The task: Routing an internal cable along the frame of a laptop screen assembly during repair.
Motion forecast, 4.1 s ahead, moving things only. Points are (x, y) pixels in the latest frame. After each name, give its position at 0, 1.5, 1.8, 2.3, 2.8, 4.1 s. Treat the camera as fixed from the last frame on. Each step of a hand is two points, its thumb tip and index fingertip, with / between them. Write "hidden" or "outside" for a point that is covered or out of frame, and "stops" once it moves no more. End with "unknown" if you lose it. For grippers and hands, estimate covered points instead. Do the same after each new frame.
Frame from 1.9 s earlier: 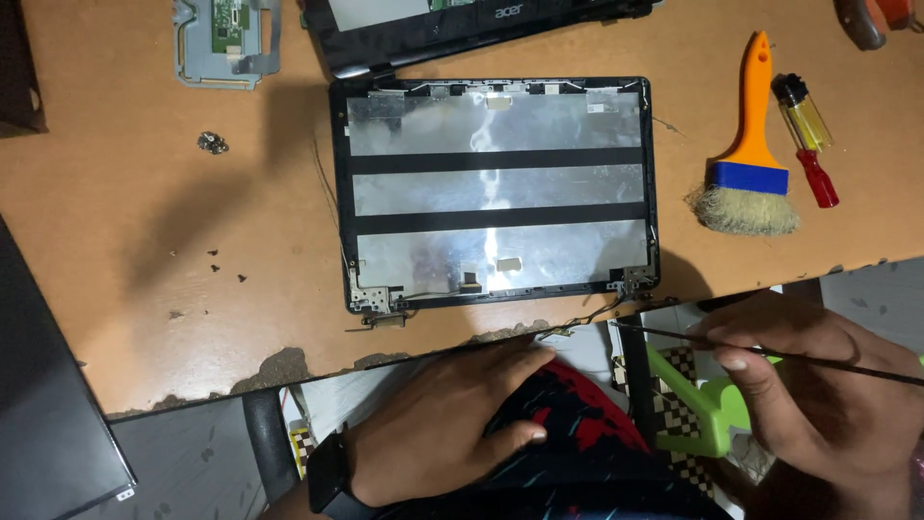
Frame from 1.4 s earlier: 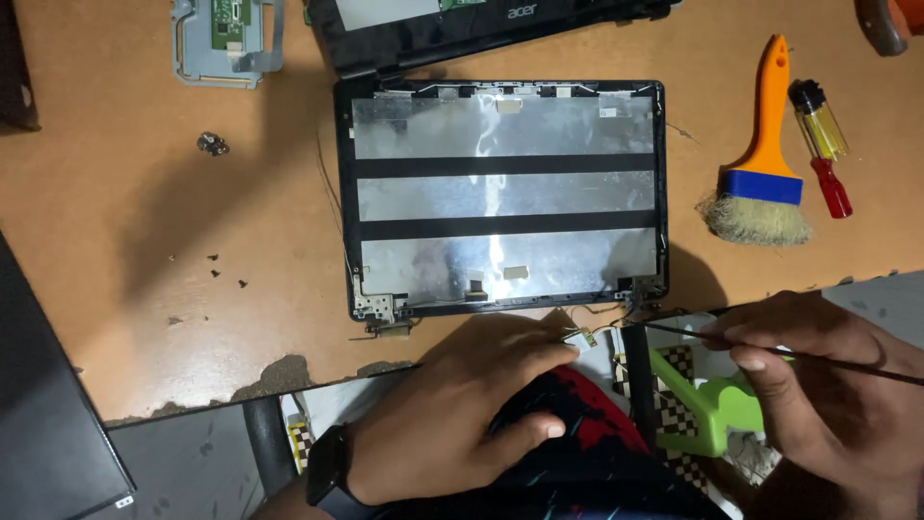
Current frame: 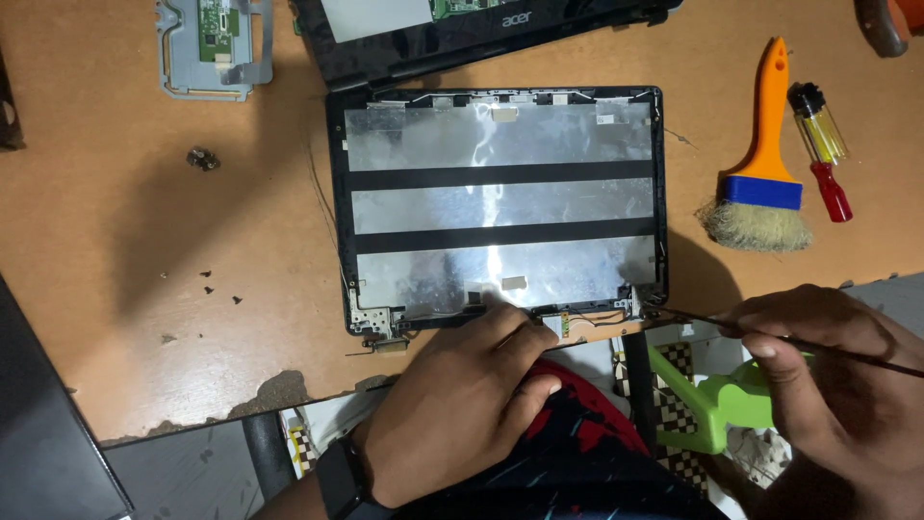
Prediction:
long red-handled screwdriver: (820, 348) (783, 354) (775, 353) (784, 346) (813, 345) (771, 298)
right hand: (752, 345)/(742, 316) (694, 348)/(694, 333) (689, 347)/(692, 338) (697, 336)/(698, 324) (704, 329)/(703, 317) (680, 300)/(692, 275)

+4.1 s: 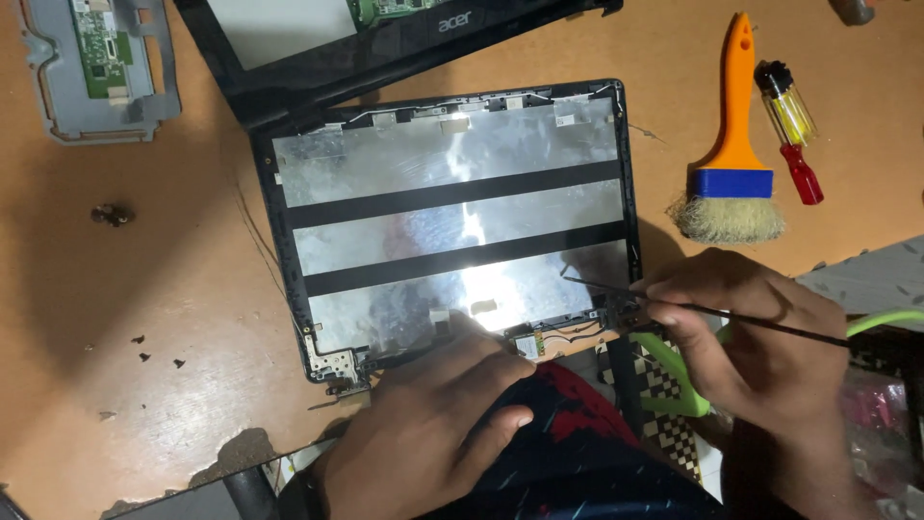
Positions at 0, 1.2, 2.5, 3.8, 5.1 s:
long red-handled screwdriver: (744, 318) (779, 373) (775, 372) (776, 372) (724, 439)
left hand: (524, 413)/(529, 367) (529, 417)/(530, 370) (529, 420)/(530, 370) (527, 422)/(530, 369) (563, 397)/(565, 375)
right hand: (652, 321)/(662, 294) (677, 366)/(671, 357) (671, 363)/(670, 352) (666, 366)/(663, 357) (676, 413)/(645, 387)

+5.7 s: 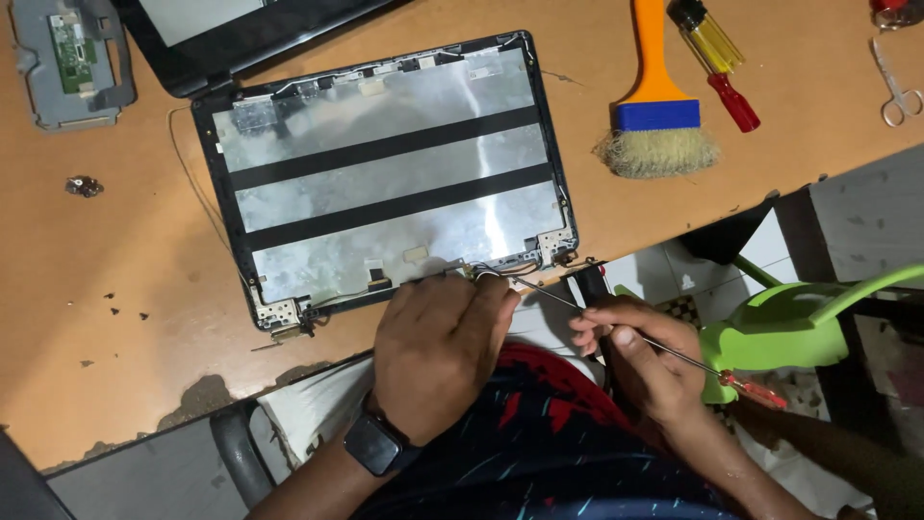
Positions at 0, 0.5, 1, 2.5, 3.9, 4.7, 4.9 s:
long red-handled screwdriver: (657, 344) (677, 345) (700, 354) (678, 300) (720, 194) (730, 207) (734, 211)
small Wi-Fi card with antenna cables: (462, 273) (460, 263) (461, 265) (444, 246) hidden hidden hidden
left hand: (519, 297)/(497, 290) (523, 290)/(507, 282) (520, 299)/(505, 299) (486, 302)/(507, 292) (512, 254)/(564, 233) (510, 246)/(561, 231) (514, 244)/(556, 234)
right hand: (615, 334)/(588, 317) (636, 333)/(598, 317) (652, 340)/(618, 328) (632, 312)/(613, 296) (592, 223)/(591, 219) (597, 226)/(597, 225) (597, 224)/(594, 227)

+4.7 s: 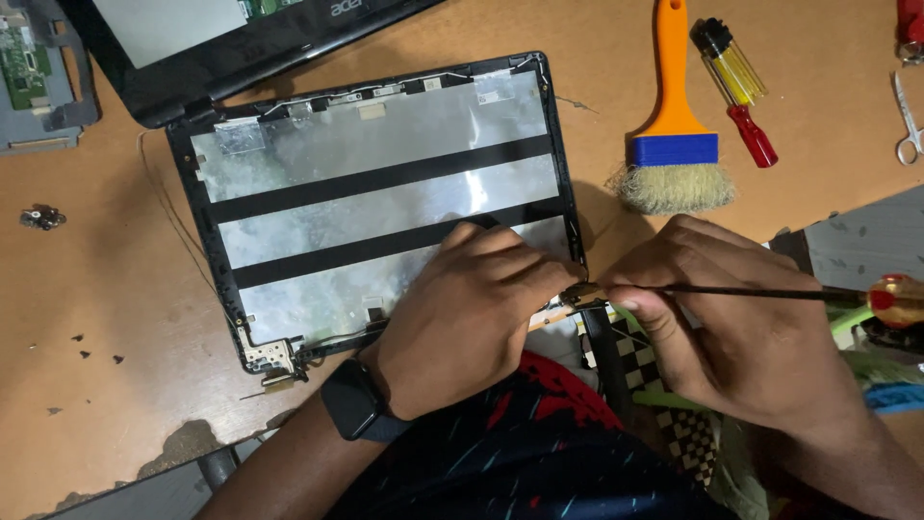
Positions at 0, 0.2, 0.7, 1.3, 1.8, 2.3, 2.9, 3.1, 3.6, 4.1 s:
left hand: (519, 295)/(574, 283) (524, 295)/(569, 287) (525, 292)/(572, 284) (523, 293)/(565, 277) (526, 292)/(562, 276) (538, 293)/(552, 280) (532, 281)/(540, 288) (547, 287)/(545, 285) (543, 289)/(538, 288) (549, 294)/(539, 289)
right hand: (620, 296)/(617, 289) (622, 299)/(615, 294) (647, 308)/(641, 307) (649, 302)/(643, 296) (646, 302)/(639, 296) (647, 304)/(639, 300) (652, 298)/(644, 292) (649, 297)/(643, 289) stops

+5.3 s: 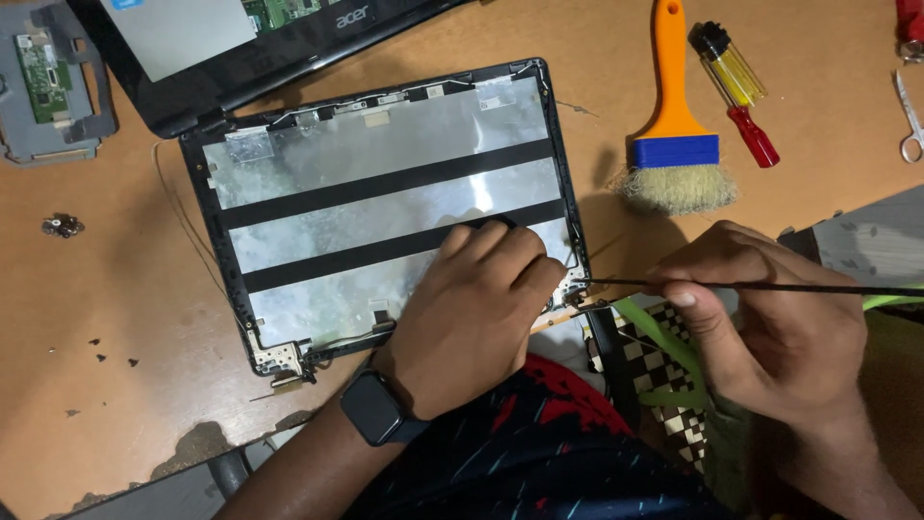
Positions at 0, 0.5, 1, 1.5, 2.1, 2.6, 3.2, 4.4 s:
long red-handled screwdriver: (780, 287) (778, 287) (769, 287) (762, 273) (763, 282) (762, 283) (764, 283) (769, 293)
left hand: (504, 298)/(539, 289) (531, 284)/(541, 292) (533, 285)/(542, 291) (541, 286)/(545, 286) (544, 282)/(543, 287) (546, 284)/(545, 283) (549, 290)/(544, 286) (541, 283)/(541, 282)
right hand: (667, 287)/(664, 276) (662, 288)/(658, 282) (652, 290)/(649, 281) (648, 283)/(645, 278) (645, 287)/(641, 279) (640, 286)/(637, 280) (642, 289)/(638, 281) (646, 296)/(642, 290)

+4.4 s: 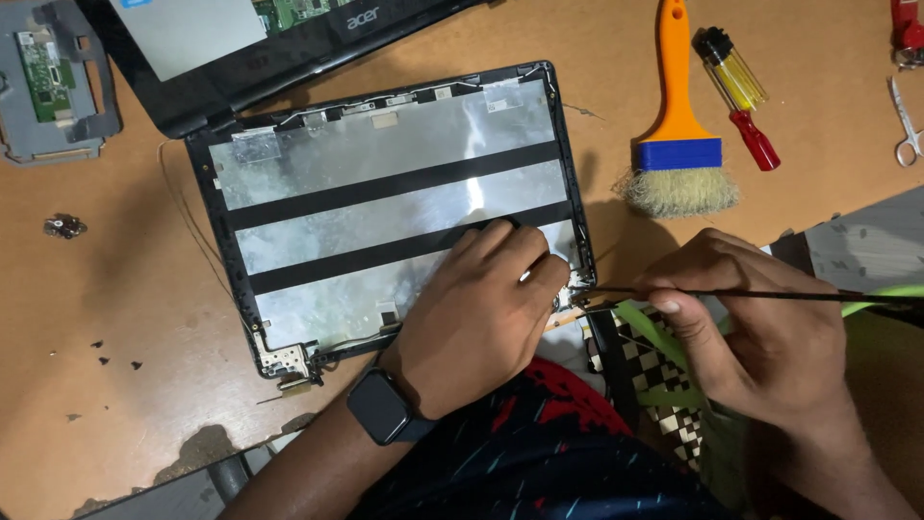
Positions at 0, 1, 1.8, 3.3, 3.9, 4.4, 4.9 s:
long red-handled screwdriver: (777, 295) (771, 304) (782, 307) hidden hidden (695, 308) (659, 211)
left hand: (548, 285)/(547, 284) (508, 248)/(531, 230) (510, 250)/(534, 236) unknown
right hand: (655, 298)/(649, 291) (657, 304)/(645, 292) (678, 304)/(669, 294) unknown

